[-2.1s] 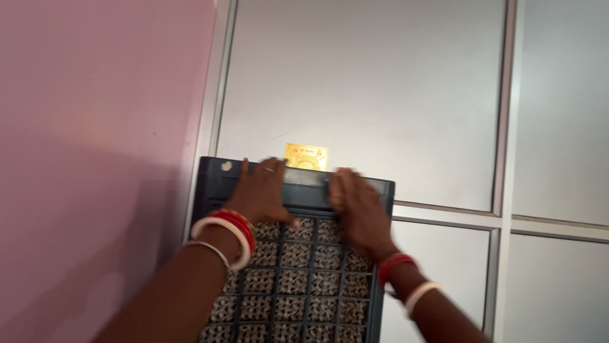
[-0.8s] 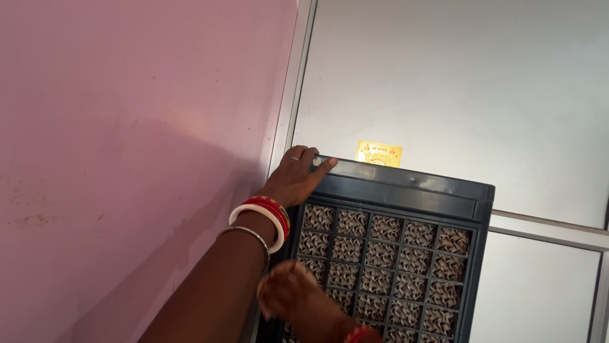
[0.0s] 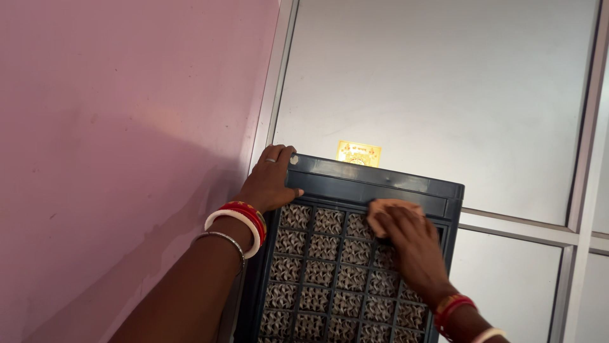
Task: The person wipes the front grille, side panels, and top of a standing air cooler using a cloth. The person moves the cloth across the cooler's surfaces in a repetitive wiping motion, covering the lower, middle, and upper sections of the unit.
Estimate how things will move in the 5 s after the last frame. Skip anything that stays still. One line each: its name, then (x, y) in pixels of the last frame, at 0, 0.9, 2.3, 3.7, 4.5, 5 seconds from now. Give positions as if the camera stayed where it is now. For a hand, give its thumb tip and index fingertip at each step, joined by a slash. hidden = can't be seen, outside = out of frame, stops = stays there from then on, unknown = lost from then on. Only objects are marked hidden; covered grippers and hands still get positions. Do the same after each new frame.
orange cloth: (392, 213) (358, 211) (380, 216) (363, 259) (419, 232) outside
left hand: (300, 195)/(292, 151) (297, 195)/(291, 154) (305, 305)/(302, 225) (290, 295)/(304, 227) (284, 297)/(300, 228) (284, 296)/(299, 229)
right hand: (398, 241)/(378, 211) (357, 246)/(345, 208) (385, 246)/(371, 212) (364, 290)/(349, 255) (425, 258)/(409, 230) outside/(383, 337)

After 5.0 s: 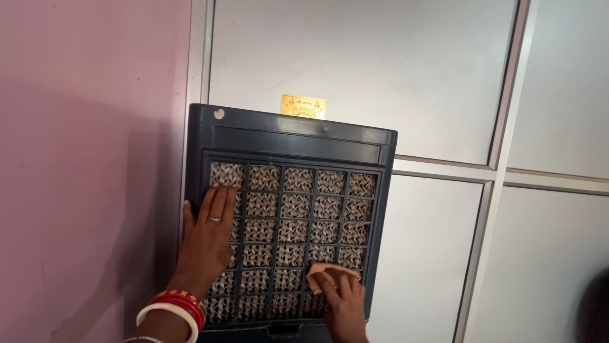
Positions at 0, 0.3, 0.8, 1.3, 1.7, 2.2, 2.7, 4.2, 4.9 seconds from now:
orange cloth: (329, 276) (318, 214) (301, 284) (273, 225) (267, 231) (252, 282) (252, 242) (296, 318) (330, 320)
left hand: (225, 251)/(233, 188) (224, 254)/(233, 187) (223, 253)/(236, 188) (228, 256)/(237, 191) (233, 255)/(238, 188) (230, 246)/(242, 190) (252, 217)/(235, 189) outside/(236, 322) outside/(282, 333)
right hand: (336, 293)/(320, 270) (321, 235)/(305, 213) (306, 304)/(286, 282) (277, 249)/(255, 226) (277, 257)/(251, 233) (257, 301)/(237, 281) (225, 267)/(214, 247) outside/(287, 318) outside/(326, 317)

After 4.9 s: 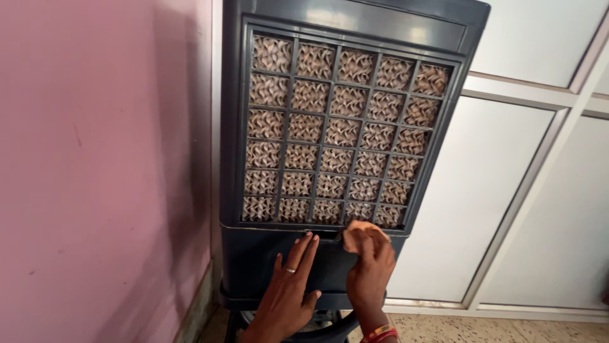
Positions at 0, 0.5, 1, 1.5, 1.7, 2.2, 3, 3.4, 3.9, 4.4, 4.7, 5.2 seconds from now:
orange cloth: (364, 234) (348, 244) (389, 250) (332, 264) (315, 268) (311, 257) (344, 260) (300, 275) (272, 279) (249, 283) (248, 252) (308, 271)
left hand: (320, 294)/(316, 238) (325, 296)/(325, 238) (321, 294)/(326, 234) (299, 289)/(322, 235) (297, 290)/(315, 231) (277, 296)/(293, 239) (268, 300)/(288, 244) (253, 305)/(274, 249) (238, 299)/(254, 240) (227, 306)/(237, 243) (220, 296)/(228, 237) (240, 317)/(265, 265)
right hand: (364, 258)/(360, 231) (346, 266)/(353, 238) (373, 260)/(395, 246) (291, 306)/(291, 282) (328, 288)/(315, 268) (322, 286)/(308, 254) (356, 286)/(344, 253) (317, 295)/(297, 270) (293, 300)/(264, 274) (250, 305)/(235, 299) (248, 276)/(228, 257) (276, 307)/(258, 303)

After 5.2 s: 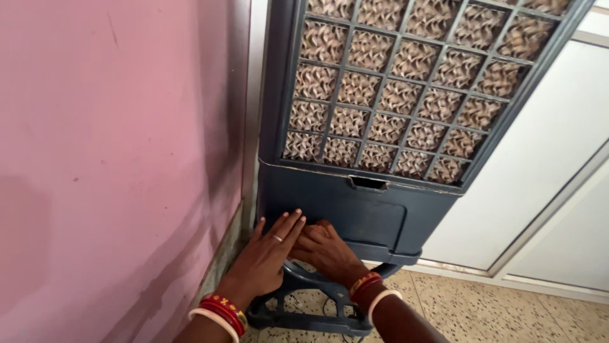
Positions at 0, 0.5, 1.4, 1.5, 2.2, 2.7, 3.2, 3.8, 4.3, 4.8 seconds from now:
orange cloth: (342, 227) (392, 249) (401, 237) (401, 217) (391, 228) (315, 214) (392, 223) (309, 243) (373, 238) (373, 214)
left hand: (273, 262)/(301, 215) (289, 271)/(323, 232) (307, 270)/(335, 232) (321, 267)/(347, 226) (325, 267)/(350, 223) (297, 261)/(312, 205) (289, 260)/(309, 209) (284, 266)/(303, 213) (292, 267)/(319, 221) (320, 253)/(340, 202)
right hand: (306, 258)/(288, 252) (395, 264)/(375, 253) (413, 251)/(398, 228) (407, 239)/(403, 212) (395, 248)/(397, 220) (327, 238)/(319, 208) (397, 242)/(399, 215) (313, 258)/(299, 237) (386, 248)/(368, 233) (381, 235)/(369, 208)

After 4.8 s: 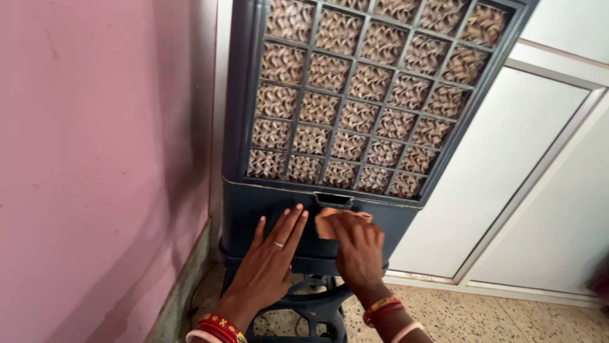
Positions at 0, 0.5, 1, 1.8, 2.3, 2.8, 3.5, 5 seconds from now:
orange cloth: (338, 222) (414, 226) (404, 223) (381, 249) (388, 240) (403, 218) (329, 264) (249, 274)
left hand: (285, 264)/(303, 211) (313, 254)/(328, 200) (310, 256)/(327, 200) (305, 278)/(329, 232) (306, 299)/(323, 250) (308, 301)/(322, 251) (292, 293)/(320, 246) (228, 295)/(245, 263)
right hand: (347, 242)/(333, 216) (406, 239)/(417, 220) (411, 237)/(410, 213) (371, 252)/(400, 243) (375, 244)/(402, 234) (387, 227)/(416, 212) (302, 280)/(333, 258) (248, 290)/(252, 257)

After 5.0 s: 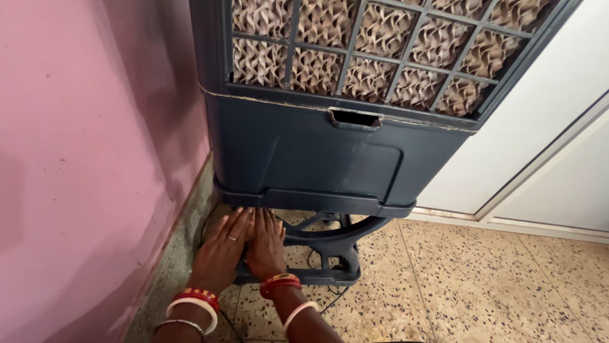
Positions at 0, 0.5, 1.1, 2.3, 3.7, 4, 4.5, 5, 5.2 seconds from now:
orange cloth: (255, 225) (343, 247) (349, 251) (380, 227) (369, 236) (352, 259) (351, 232) (239, 217) (255, 224)
left hand: (231, 248)/(250, 213) (263, 268)/(285, 225) (302, 277)/(314, 225) (303, 274)/(319, 227) (303, 273)/(321, 225) (303, 274)/(320, 224) (275, 244)/(290, 214) (223, 212)/(224, 202) (238, 206)/(241, 205)
right hand: (255, 242)/(258, 206) (349, 272)/(340, 231) (341, 260)/(357, 243) (366, 222)/(392, 218) (363, 223)/(379, 225) (340, 259)/(360, 251) (345, 246)/(344, 216) (237, 230)/(249, 200) (261, 241)/(260, 213)

